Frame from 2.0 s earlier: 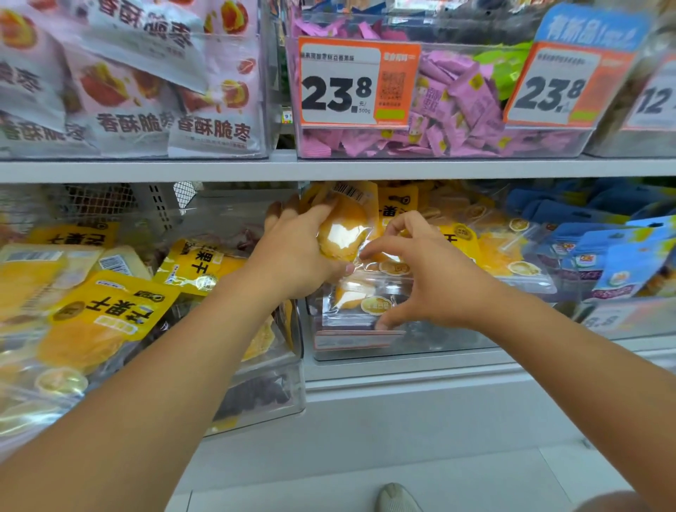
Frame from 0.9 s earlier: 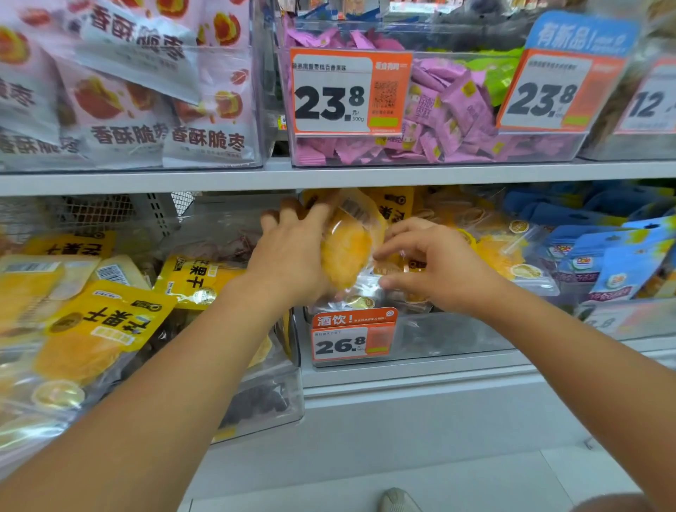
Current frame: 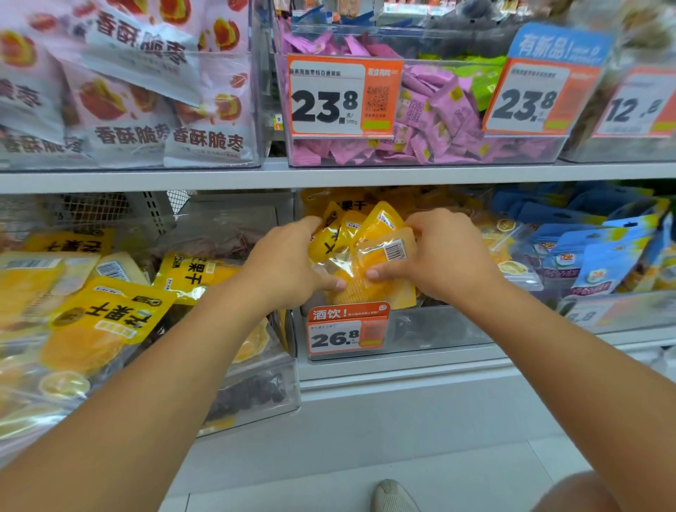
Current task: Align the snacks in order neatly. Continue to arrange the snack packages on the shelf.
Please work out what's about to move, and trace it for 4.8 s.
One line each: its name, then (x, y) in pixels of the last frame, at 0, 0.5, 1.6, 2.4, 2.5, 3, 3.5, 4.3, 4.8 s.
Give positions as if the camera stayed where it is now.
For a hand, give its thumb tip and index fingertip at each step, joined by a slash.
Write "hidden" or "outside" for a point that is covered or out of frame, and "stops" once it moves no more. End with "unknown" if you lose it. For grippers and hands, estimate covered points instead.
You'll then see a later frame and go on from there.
clear-backed dried mango packet with barcode: (378, 269) (362, 277) (239, 311) stops
bunch of yellow dried mango packets: (354, 232) (345, 238) (287, 248) stops
yellow dried mango packet: (196, 280) (196, 280) (193, 288) (198, 287) (201, 272) (48, 280) (93, 241) stops
yellow dried mango packet: hidden hidden (123, 387) (123, 387) (123, 387) (123, 387) (123, 387) (123, 387) (69, 323)
left hand: (348, 287)/(324, 216) (350, 296)/(318, 213) (89, 301)/(53, 253) (73, 300)/(37, 257) (79, 290)/(42, 250) outside (22, 384)/outside (119, 355)/(126, 278) (85, 334)/(102, 291)
right hand: (361, 276)/(401, 254) (348, 282)/(377, 214) (186, 330)/(218, 235) (212, 260)/(181, 260) (202, 242)/(187, 235) (67, 263)/(54, 257) (31, 279)/(67, 244) (216, 321)/(220, 308) (207, 225)/(194, 232)

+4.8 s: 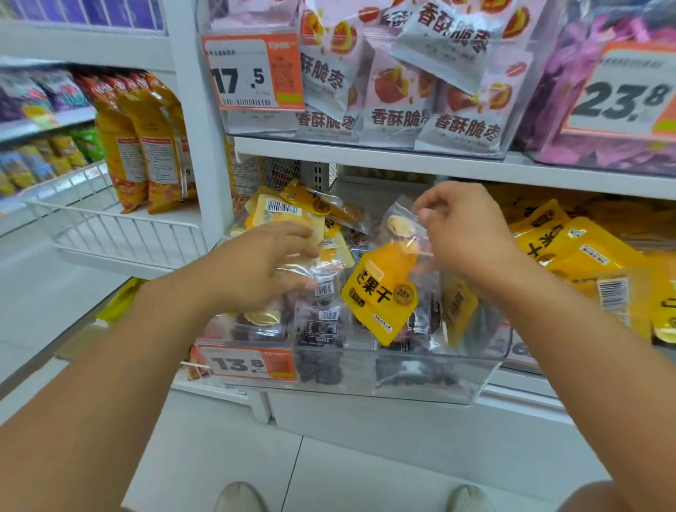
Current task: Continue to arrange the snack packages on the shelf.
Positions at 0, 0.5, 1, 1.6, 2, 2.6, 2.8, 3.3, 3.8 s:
yellow dried mango packet: (389, 277) (367, 267) (297, 259) (249, 327) outside stops
pale yellow dried mango packet: (458, 308) (458, 308) (456, 317) (454, 324) (446, 299) (299, 238) (268, 257) (274, 304) (254, 290)
left hand: (315, 283)/(323, 250) (268, 218)/(296, 216) (241, 183)/(268, 196) (318, 258)/(261, 225) (324, 270)/(296, 220) (258, 225)/(266, 208) (291, 276)/(244, 206) (272, 292)/(258, 241) (248, 328)/(242, 230)
right hand: (427, 208)/(414, 214) (411, 221)/(391, 215) (368, 226)/(353, 224) (427, 271)/(432, 265) (440, 237)/(438, 229) (338, 224)/(339, 210) (290, 259)/(302, 240) (292, 318)/(301, 309) (254, 339)/(272, 321)

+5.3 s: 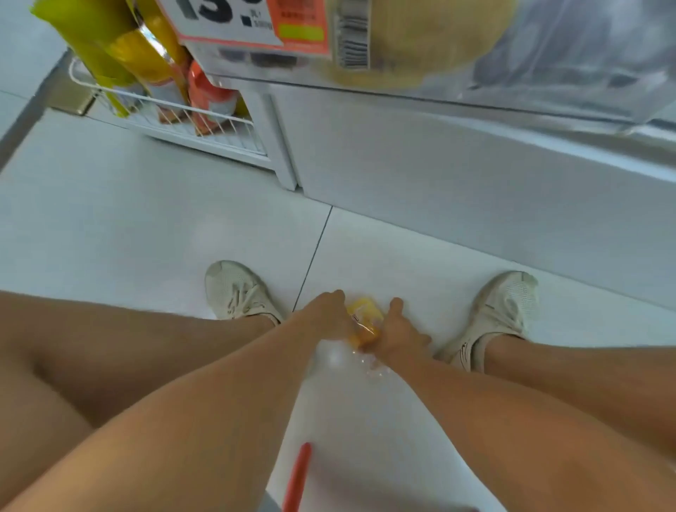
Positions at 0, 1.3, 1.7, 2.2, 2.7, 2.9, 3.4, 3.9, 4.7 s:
yellow dried mango packet: (364, 325) outside outside hidden hidden hidden hidden hidden hidden
left hand: (363, 331)/(343, 305) outside outside outside outside outside outside outside outside
right hand: (359, 334)/(387, 322) outside outside outside outside outside outside outside outside

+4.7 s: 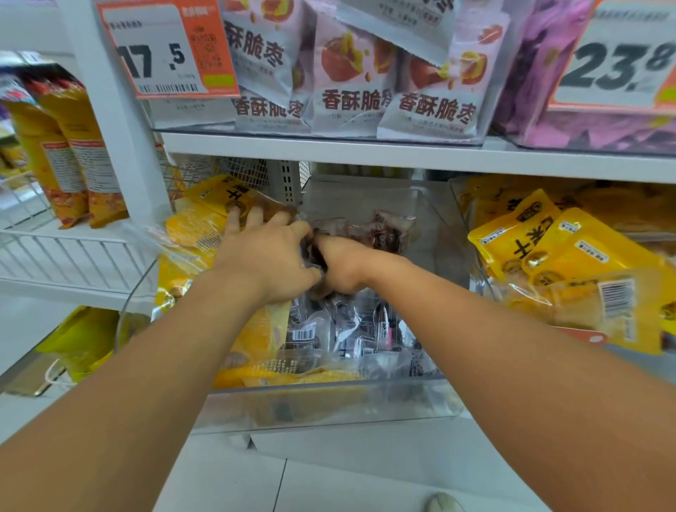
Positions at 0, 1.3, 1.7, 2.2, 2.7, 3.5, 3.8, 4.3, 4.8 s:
dark dried bayberry packet: (354, 325) (354, 325) (354, 325) (354, 325) (354, 325) (343, 331) (344, 322) (328, 271) (338, 276)
left hand: (324, 266)/(311, 228) (325, 252)/(330, 215) (326, 263)/(315, 248) (327, 261)/(320, 236) (330, 250)/(326, 224) (311, 244)/(321, 243) (314, 244)/(320, 242) (333, 235)/(327, 245) (330, 254)/(317, 256)
right hand: (312, 299)/(306, 252) (351, 289)/(377, 264) (342, 260)/(353, 245) (330, 262)/(340, 243) (330, 243)/(333, 222) (343, 341)/(348, 282) (345, 341)/(349, 290) (333, 299)/(337, 271) (381, 337)/(358, 335)

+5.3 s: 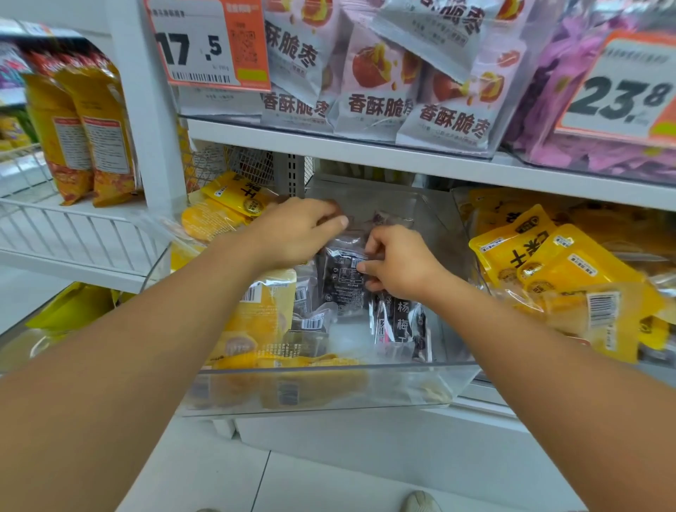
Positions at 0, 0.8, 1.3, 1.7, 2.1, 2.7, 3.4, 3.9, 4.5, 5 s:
dark dried bayberry packet: (399, 319) (394, 319) (346, 296) (348, 306) (342, 308) hidden hidden hidden hidden hidden
dark dried bayberry packet: hidden hidden (395, 314) (387, 317) (405, 308) (357, 293) (353, 303) (362, 304) (357, 307) (355, 300)
dark dried bayberry packet: hidden hidden hidden hidden hidden hidden hidden (402, 296) (401, 313) (414, 294)
left hand: (346, 222)/(332, 235) (339, 259)/(327, 244) (361, 267)/(337, 244) (346, 275)/(338, 238) (342, 305)/(339, 256) (340, 291)/(344, 246) (375, 242)/(328, 260) (347, 284)/(328, 263) (343, 287)/(322, 266) (341, 282)/(320, 266)
right hand: (362, 267)/(370, 262) (394, 342)/(406, 296) (345, 298)/(365, 243) (388, 341)/(387, 261) (394, 331)/(402, 275) (349, 311)/(354, 279) (346, 330)/(357, 266) (398, 267)/(392, 252) (393, 295)/(389, 283) (397, 289)/(415, 272)

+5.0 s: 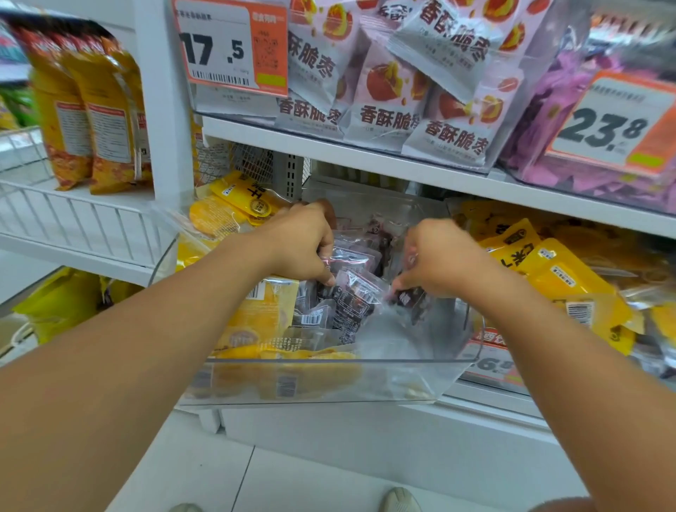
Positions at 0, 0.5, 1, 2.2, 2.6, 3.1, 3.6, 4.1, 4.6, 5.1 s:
dark dried bayberry packet: (410, 296) (398, 301) (359, 308) (361, 312) (354, 318) (349, 322) (348, 323) (357, 314) hidden hidden
dark dried bayberry packet: hidden hidden (386, 237) (386, 237) (386, 237) (384, 242) (393, 256) (421, 262) (352, 324) (366, 334)
left hand: (339, 281)/(320, 265) (340, 279)/(315, 267) (345, 276)/(326, 266) (346, 277)/(322, 272) (360, 284)/(331, 276) (345, 312)/(321, 273) (346, 321)/(335, 292) (351, 289)/(334, 280) (348, 290)/(340, 287) (362, 321)/(334, 291)
right hand: (393, 290)/(411, 275) (385, 296)/(391, 274) (353, 347)/(367, 301) (366, 316)/(358, 246) (355, 327)/(380, 307) (397, 238)/(393, 236) (405, 245)/(403, 237) (441, 253)/(459, 260) (356, 335)/(371, 329) (396, 245)/(395, 244)

